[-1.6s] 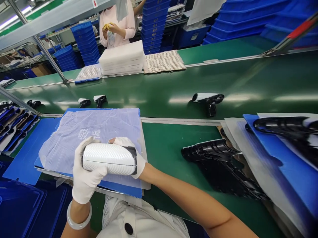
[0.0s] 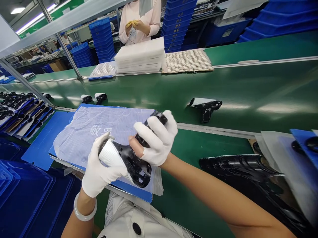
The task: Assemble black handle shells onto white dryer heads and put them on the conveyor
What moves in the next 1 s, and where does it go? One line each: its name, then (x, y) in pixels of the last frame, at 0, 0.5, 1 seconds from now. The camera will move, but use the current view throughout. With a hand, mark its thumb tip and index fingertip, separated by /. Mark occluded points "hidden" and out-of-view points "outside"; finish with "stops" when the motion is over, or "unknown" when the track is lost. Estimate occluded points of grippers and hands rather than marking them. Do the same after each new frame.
white and black dryer housing: (130, 159) (131, 156) (154, 95)
left hand: (127, 168)/(108, 133) (104, 141)/(109, 133) (105, 148)/(99, 136)
right hand: (125, 134)/(126, 139) (127, 132)/(121, 134) (155, 100)/(158, 102)

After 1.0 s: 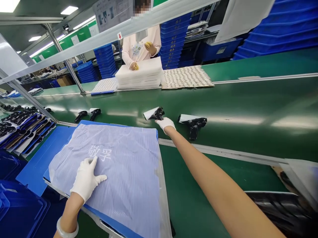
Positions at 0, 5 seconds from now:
white and black dryer housing: (155, 114) (108, 121)
left hand: (102, 174)/(96, 158) (115, 179)/(114, 162)
right hand: (155, 119)/(158, 120) (157, 189)/(150, 173)

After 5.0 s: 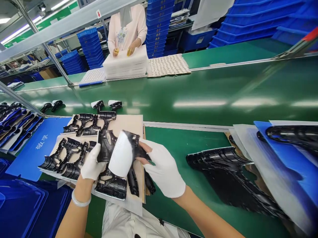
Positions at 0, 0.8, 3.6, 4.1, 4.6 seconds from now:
dryer half shell: (105, 147) (109, 161) (146, 174) (153, 176) (160, 176)
dryer half shell: (127, 152) (119, 156) (149, 162) (162, 167) hidden
left hand: (107, 153)/(106, 142) (118, 188)/(113, 137) (140, 182)/(114, 140) (144, 187)/(117, 141) (129, 164)/(111, 138)
right hand: (140, 153)/(135, 142) (124, 161)/(129, 164) (127, 152)/(128, 156) (134, 137)/(130, 138) (134, 134)/(132, 132)

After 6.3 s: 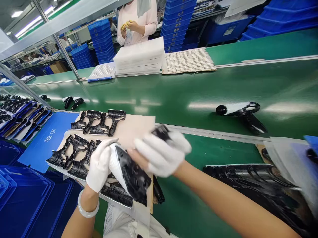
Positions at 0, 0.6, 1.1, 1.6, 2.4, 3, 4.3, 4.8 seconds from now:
dryer half shell: hidden (173, 104) (122, 108) stops
dryer half shell: hidden (173, 102) (122, 107) stops
dryer half shell: (99, 127) (99, 127) (84, 129) (90, 138) (104, 164) (121, 176) (128, 166) (131, 170)
dryer half shell: (115, 118) (115, 118) (116, 117) (124, 121) (113, 158) (126, 169) (129, 155) (132, 159)
left hand: (110, 145)/(116, 141) (94, 135)/(98, 135) (79, 130)/(76, 126) unknown
right hand: (132, 140)/(125, 139) (169, 99)/(173, 108) (109, 122)/(117, 128) (132, 132)/(127, 119) (132, 156)/(119, 152) (132, 165)/(131, 188) (121, 189)/(125, 193) unknown

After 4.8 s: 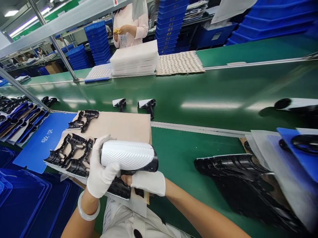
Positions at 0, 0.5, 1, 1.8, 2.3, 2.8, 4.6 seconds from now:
dryer half shell: (129, 159) (130, 166) (131, 168) (134, 162) (142, 169) hidden (129, 105)
dryer half shell: (130, 149) (132, 154) (137, 159) (139, 156) (145, 160) hidden (129, 102)
dryer half shell: (76, 122) (76, 122) (76, 122) (76, 122) (76, 122) (76, 122) (91, 149)
dryer half shell: (90, 116) (90, 116) (90, 116) (90, 116) (90, 116) (90, 116) (102, 145)
left hand: (115, 161)/(108, 138) (132, 174)/(110, 139) (135, 181)/(114, 139) (134, 166)/(110, 136) (129, 170)/(113, 137) (94, 132)/(98, 131) (86, 144)/(98, 134)

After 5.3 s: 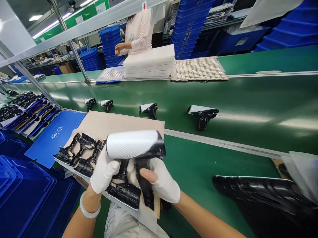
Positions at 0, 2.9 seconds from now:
dryer half shell: (133, 149) (148, 178)
dryer half shell: (136, 142) (150, 166)
left hand: (117, 159)/(123, 140) (145, 187)/(121, 144)

